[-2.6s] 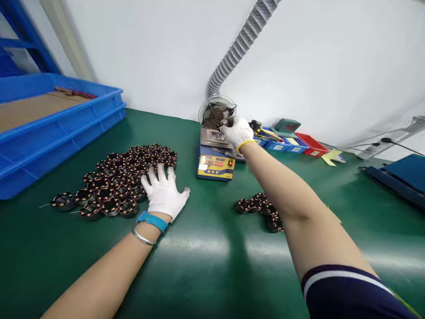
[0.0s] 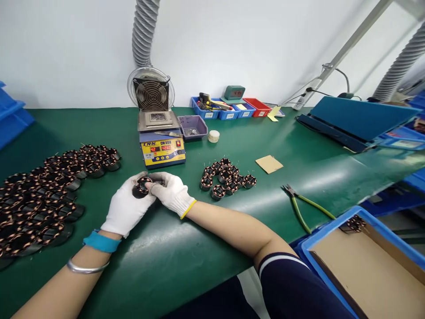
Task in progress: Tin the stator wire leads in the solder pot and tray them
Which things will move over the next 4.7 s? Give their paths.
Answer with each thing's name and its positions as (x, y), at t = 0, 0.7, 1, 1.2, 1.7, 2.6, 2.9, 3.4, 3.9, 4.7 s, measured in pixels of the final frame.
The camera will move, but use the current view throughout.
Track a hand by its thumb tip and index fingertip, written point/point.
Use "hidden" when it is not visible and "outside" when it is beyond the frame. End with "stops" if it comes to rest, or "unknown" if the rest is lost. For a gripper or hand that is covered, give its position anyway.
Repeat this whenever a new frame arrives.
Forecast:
copper-wound stator ring: (141, 186) (149, 184) (146, 184) (146, 186) (146, 186) (157, 94) (151, 97) (146, 89) (121, 172) (164, 97)
left hand: (154, 188)/(146, 174) (108, 173)/(124, 184) (134, 184)/(133, 192) (109, 174)/(117, 182) (143, 195)/(134, 200) (156, 191)/(153, 179) (156, 191)/(153, 179) (157, 190)/(152, 176) (135, 180)/(125, 166) (129, 180)/(111, 168)
right hand: (144, 183)/(145, 175) (149, 186)/(152, 173) (148, 187)/(151, 174) (147, 189)/(150, 175) (149, 188)/(152, 175) (161, 102)/(160, 92) (160, 109)/(157, 100) (152, 101)/(154, 93) (118, 173)/(125, 169) (162, 107)/(167, 103)

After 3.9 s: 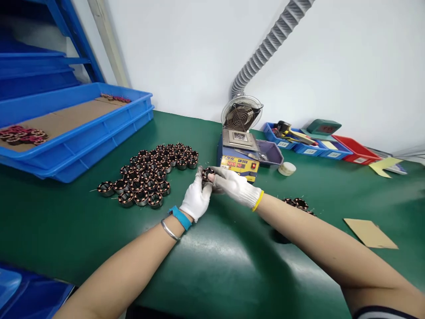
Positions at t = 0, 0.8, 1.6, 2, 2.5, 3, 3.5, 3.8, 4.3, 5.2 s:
copper-wound stator ring: (208, 175) (253, 121) (259, 121) (263, 157) (270, 215) (268, 219) stops
copper-wound stator ring: hidden hidden hidden hidden hidden (189, 169) (213, 185) (219, 190) (214, 193) (225, 195)
left hand: (209, 183)/(202, 168) (200, 180)/(190, 165) (201, 179)/(188, 164) (200, 180)/(188, 165) (199, 177)/(189, 164) (204, 184)/(197, 166) (218, 186)/(208, 173) (229, 200)/(221, 183) (228, 199)/(216, 184) (213, 182)/(209, 192)
right hand: (206, 175)/(205, 171) (246, 128)/(250, 125) (249, 126)/(254, 125) unknown

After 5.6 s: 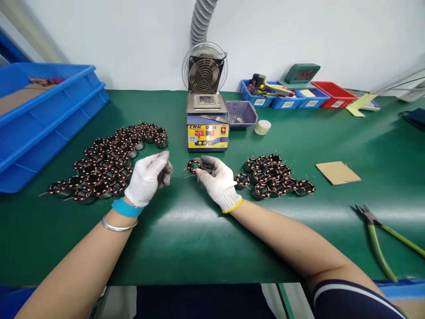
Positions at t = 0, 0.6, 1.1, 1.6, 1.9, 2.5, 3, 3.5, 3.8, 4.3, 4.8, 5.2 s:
copper-wound stator ring: (195, 166) (199, 155) (214, 76) (213, 82) (215, 73) (181, 159) (222, 75) (217, 87) (218, 86) (218, 85) (215, 125) (240, 168)
left hand: (176, 160)/(174, 171) (170, 152)/(177, 158) (201, 180)/(198, 167) (201, 181)/(199, 167) (201, 181)/(198, 166) (187, 165)/(185, 148) (203, 178)/(197, 157) (202, 178)/(196, 158) (202, 178)/(197, 159) (201, 177)/(196, 159) (202, 177)/(197, 159) (198, 174)/(193, 156)
right hand: (195, 169)/(201, 158) (200, 158)/(205, 143) (214, 86)/(218, 74) (215, 95)/(215, 82) (214, 85)/(216, 75) (173, 158)/(181, 160) (216, 82)/(220, 74) (214, 90)/(216, 85) (214, 90)/(217, 84) (215, 91)/(218, 84) (214, 138)/(209, 137) (234, 168)/(232, 162)

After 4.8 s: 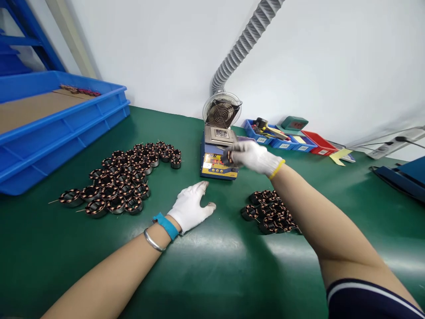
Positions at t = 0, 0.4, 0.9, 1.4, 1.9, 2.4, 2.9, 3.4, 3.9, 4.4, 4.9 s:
copper-wound stator ring: (229, 157) (248, 199) hidden hidden hidden hidden hidden hidden hidden hidden hidden
copper-wound stator ring: hidden hidden hidden hidden hidden hidden hidden hidden (203, 231) (219, 230) (222, 220)
cluster of copper-wound stators: (120, 180) (120, 180) (124, 164) (126, 171) (142, 189) (146, 191) (142, 193) (150, 200) (128, 197) stops
left hand: (212, 203)/(207, 184) (208, 199)/(204, 181) (184, 142)/(168, 132) (179, 159)/(175, 158) (174, 161)/(177, 149) (175, 169)/(173, 169) (147, 161)/(138, 150) (145, 177)/(141, 165) (203, 230)/(202, 228) (225, 233)/(215, 222) (228, 227)/(224, 204)
right hand: (227, 168)/(222, 165) (244, 198)/(240, 191) (202, 196)/(215, 177) (224, 189)/(237, 177) (205, 202)/(213, 178) (203, 199)/(206, 179) (193, 217)/(194, 187) (193, 223)/(193, 189) (229, 210)/(216, 191) (226, 222)/(222, 218) (227, 227)/(227, 206)

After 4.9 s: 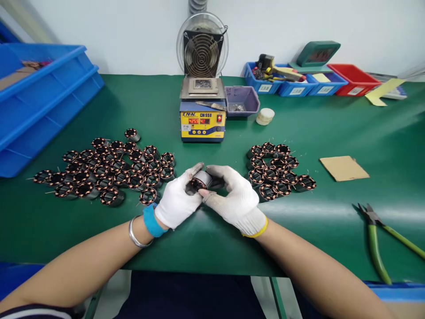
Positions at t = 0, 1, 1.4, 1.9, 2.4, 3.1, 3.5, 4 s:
copper-wound stator ring: (199, 183) (204, 181) (206, 178) (221, 121) (204, 62) (207, 63) (186, 163) (195, 144)
left hand: (206, 189)/(204, 168) (181, 175)/(178, 185) (193, 186)/(190, 191) (215, 214)/(216, 196) (217, 220)/(218, 196) (212, 196)/(206, 170) (192, 174)/(178, 152) (197, 183)/(178, 150)
right hand: (202, 189)/(204, 168) (204, 186)/(208, 166) (205, 184)/(211, 164) (217, 124)/(221, 107) (206, 78)/(203, 62) (199, 77)/(203, 67) (183, 161)/(187, 156) (192, 143)/(194, 134)

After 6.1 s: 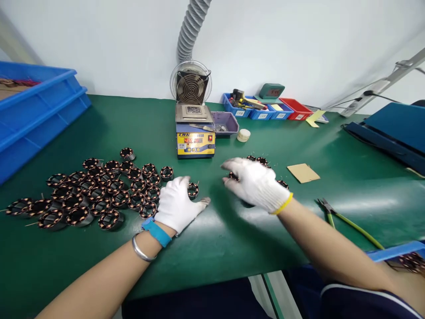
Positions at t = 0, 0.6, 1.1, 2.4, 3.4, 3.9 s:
copper-wound stator ring: (192, 190) (194, 188) (202, 186) (199, 95) (184, 163) (192, 173)
left hand: (201, 196)/(187, 178) (199, 194)/(198, 184) (186, 182)/(189, 189) (210, 208)/(209, 190) (192, 184)/(182, 166) (188, 189)/(183, 166)
right hand: (224, 178)/(222, 169) (196, 194)/(198, 176) (203, 191)/(205, 175) (198, 103)/(199, 92) (185, 159)/(189, 144) (191, 167)/(193, 162)

